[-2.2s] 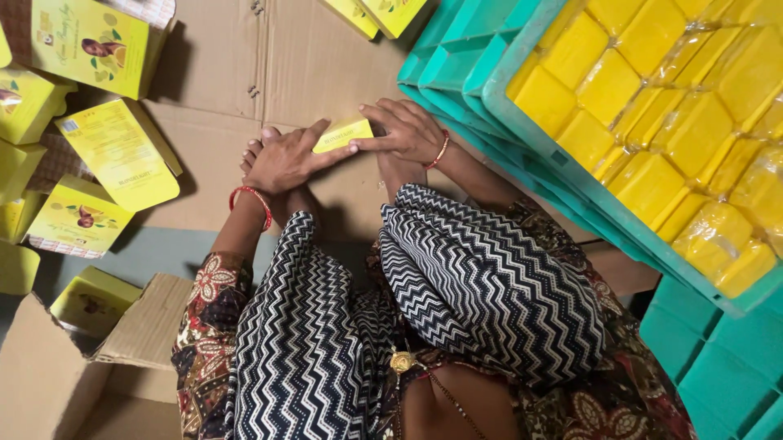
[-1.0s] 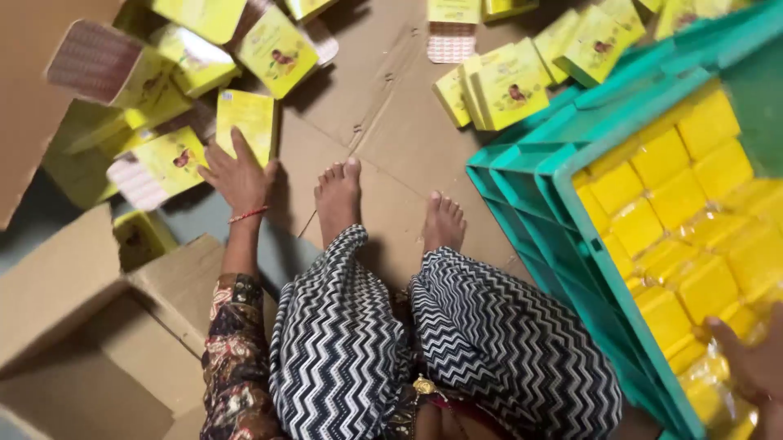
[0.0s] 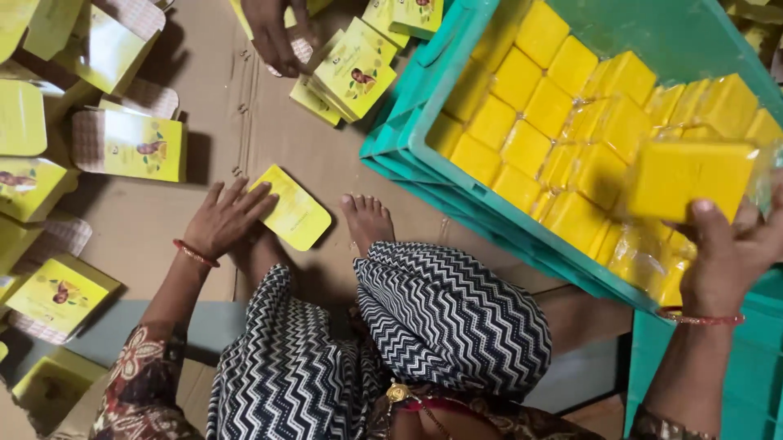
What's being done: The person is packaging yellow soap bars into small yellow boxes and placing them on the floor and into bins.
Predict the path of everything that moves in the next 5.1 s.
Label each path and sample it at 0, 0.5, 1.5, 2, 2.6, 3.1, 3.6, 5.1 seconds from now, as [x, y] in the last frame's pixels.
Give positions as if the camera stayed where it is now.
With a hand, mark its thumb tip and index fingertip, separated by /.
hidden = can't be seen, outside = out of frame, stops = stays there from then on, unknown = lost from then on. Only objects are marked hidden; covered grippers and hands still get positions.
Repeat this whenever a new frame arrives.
yellow printed soap box: [289, 208] [296, 175] [260, 221] [270, 233] [297, 222] [269, 206] [329, 178] [343, 207]
wrapped yellow soap bar: [691, 181] [378, 125] [326, 159] [332, 203] [341, 167] [287, 186] [332, 175] hidden
left hand: [253, 220]/[270, 194] [289, 207]/[278, 173] [218, 210]/[269, 204] [234, 216]/[265, 206] [261, 207]/[292, 200] [231, 206]/[279, 189] [304, 193]/[310, 176] [341, 231]/[346, 208]
right hand: [692, 208]/[763, 173] [430, 142]/[451, 69] [352, 167]/[350, 125] [342, 203]/[341, 162] [366, 171]/[374, 142] [322, 207]/[310, 176] [340, 199]/[344, 165] [359, 225]/[354, 208]

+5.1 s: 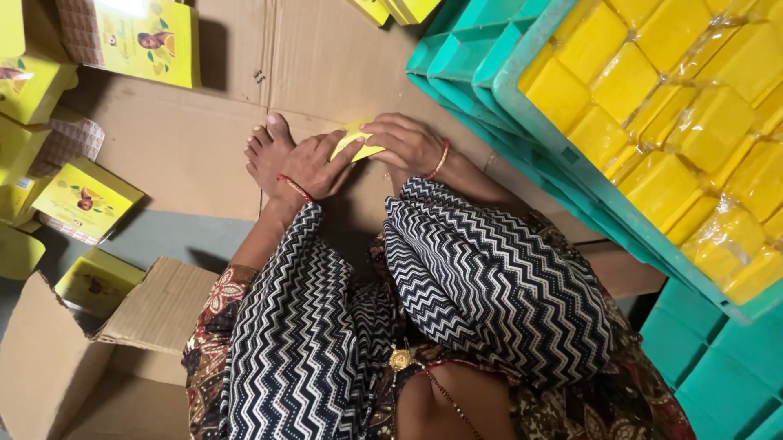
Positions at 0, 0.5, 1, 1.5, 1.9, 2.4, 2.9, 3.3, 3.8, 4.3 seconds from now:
yellow printed soap box: [356, 143] [356, 140] [334, 121] [356, 37] stops
yellow printed soap box: [147, 39] [147, 39] [147, 39] [147, 39] [131, 79] [254, 141] [248, 148] [269, 194] [279, 200] [311, 203]
wrapped yellow soap bar: hidden hidden hidden hidden hidden [771, 195] [562, 91] [335, 137] [343, 145] [361, 161]
left hand: [352, 165]/[360, 139] [344, 174]/[364, 151] [326, 138]/[327, 109] [307, 44]/outside [204, 99]/[106, 59] [287, 176]/[259, 122] [288, 189]/[240, 127] [293, 232]/[271, 179] [298, 240]/[279, 180] [308, 239]/[329, 188]
right hand: [374, 161]/[369, 141] [384, 165]/[364, 158] [400, 151]/[379, 144] [707, 196]/[741, 161] [529, 169]/[545, 145] [361, 152]/[354, 135] [391, 136]/[388, 104] [356, 130]/[362, 67] [364, 131]/[350, 92] [360, 145]/[351, 117]

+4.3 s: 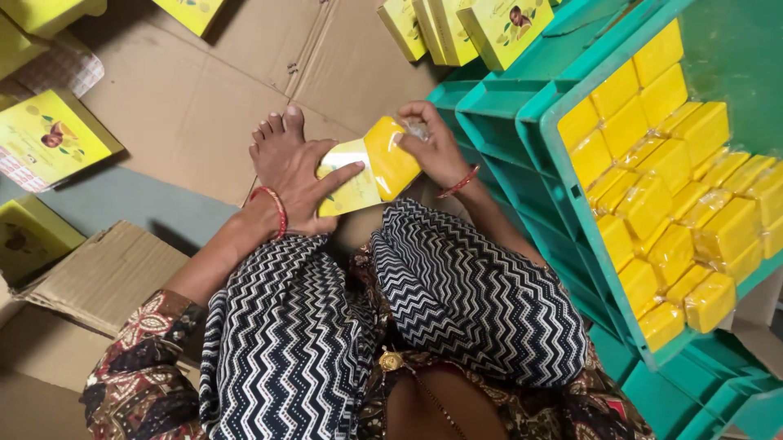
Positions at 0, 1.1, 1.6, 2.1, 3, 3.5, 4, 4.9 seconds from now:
yellow printed soap box: [350, 176] [368, 126] [368, 142] [367, 138] [363, 147] [364, 143] [360, 142] [375, 92]
wrapped yellow soap bar: [391, 158] [370, 128] [373, 145] [379, 134] hidden hidden hidden hidden
left hand: [324, 215]/[366, 169] [340, 138]/[321, 97] [342, 136]/[341, 117] [356, 133]/[356, 114] [340, 154]/[370, 141] [355, 154]/[373, 134] [333, 154]/[369, 150] [280, 63]/[273, 18]
right hand: [396, 142]/[396, 116] [379, 150]/[388, 114] [371, 159]/[398, 109] [375, 140]/[392, 101] [386, 155]/[386, 151] [380, 161]/[384, 145] [386, 162]/[371, 154] [496, 246]/[492, 218]

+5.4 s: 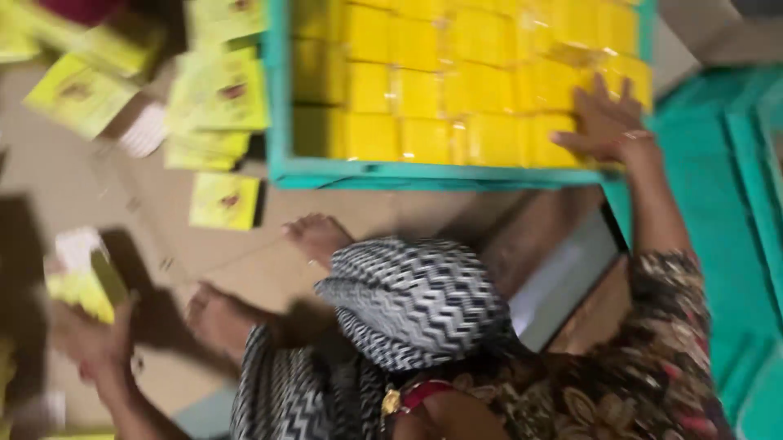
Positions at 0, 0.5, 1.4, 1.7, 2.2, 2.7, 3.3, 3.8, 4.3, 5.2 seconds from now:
yellow printed soap box: [84, 281] [145, 280] [178, 300] [175, 303] [180, 309] [204, 289] [205, 257] [225, 254] [230, 259] [243, 262]
wrapped yellow soap bar: [624, 83] [650, 54] [175, 231] [181, 241] [211, 242] [209, 248] [208, 254] [229, 253] hidden hidden
left hand: [137, 300]/[67, 308] [189, 289]/[134, 283] [228, 324]/[145, 302] [226, 317]/[147, 300] [230, 319]/[163, 304] [245, 302]/[192, 288] [250, 274]/[162, 268] [226, 282]/[191, 260] [241, 268]/[220, 253] [265, 284]/[244, 253]
right hand: [557, 139]/[580, 83] [635, 73]/[656, 34] [210, 217]/[201, 168] [217, 226]/[206, 188] [234, 236]/[205, 191] [230, 269]/[202, 223] [234, 241]/[197, 189] [246, 232]/[220, 206] [253, 244]/[229, 226] [262, 251]/[257, 247]

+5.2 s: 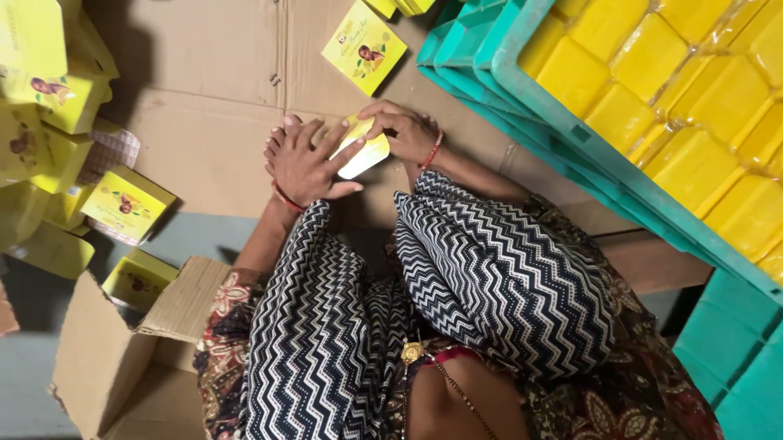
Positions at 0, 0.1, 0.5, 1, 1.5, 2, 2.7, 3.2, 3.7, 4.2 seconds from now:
yellow printed soap box: [361, 145] [367, 141] [373, 145] [374, 141] [371, 141] [349, 113] [361, 29] stops
yellow printed soap box: hidden hidden hidden hidden hidden outside outside outside [162, 49] [145, 160]
left hand: [362, 177]/[363, 136] [369, 173]/[367, 137] [369, 167]/[363, 138] [363, 166]/[365, 140] [358, 162]/[384, 151] [331, 126]/[325, 93] outside [243, 26]/outside [247, 24]/outside [209, 103]/[125, 89]
right hand: [371, 141]/[370, 134] [387, 148]/[373, 135] [387, 162]/[374, 140] [397, 152]/[375, 153] [405, 143]/[377, 151] [436, 155]/[423, 136] [762, 178]/outside outside outside outside

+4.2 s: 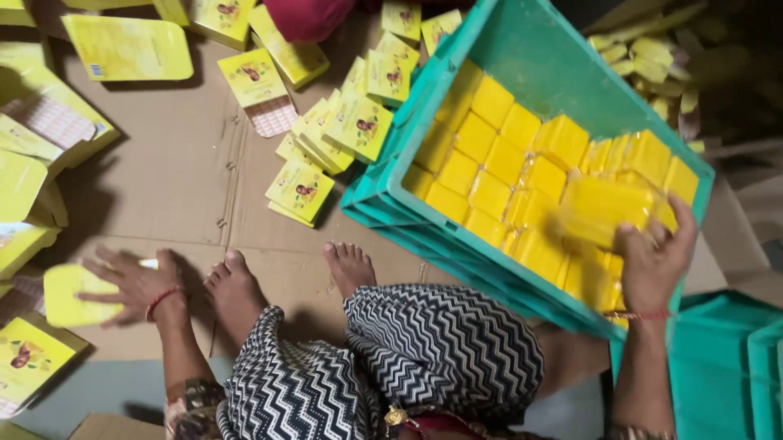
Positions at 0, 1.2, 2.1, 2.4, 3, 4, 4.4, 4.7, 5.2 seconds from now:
yellow printed soap box: [100, 293] [225, 288] [276, 249] [294, 245] [291, 258] [297, 261] [300, 259] [301, 258] [299, 184]
wrapped yellow soap bar: [608, 214] [266, 248] [282, 239] [293, 245] [294, 260] hidden hidden hidden hidden
left hand: [167, 249]/[94, 242] [169, 290]/[210, 257] [247, 256]/[247, 238] [268, 255]/[264, 238] [275, 266]/[276, 248] [290, 276]/[292, 256] [285, 282]/[305, 266] [282, 275]/[308, 265] [276, 213]/[254, 186]
right hand: [623, 228]/[665, 200] [285, 238]/[272, 210] [293, 259]/[296, 195] [309, 254]/[318, 198] [307, 264]/[294, 248] [313, 265]/[302, 254] [327, 266]/[308, 266] [328, 253]/[307, 262] [374, 251]/[362, 245]

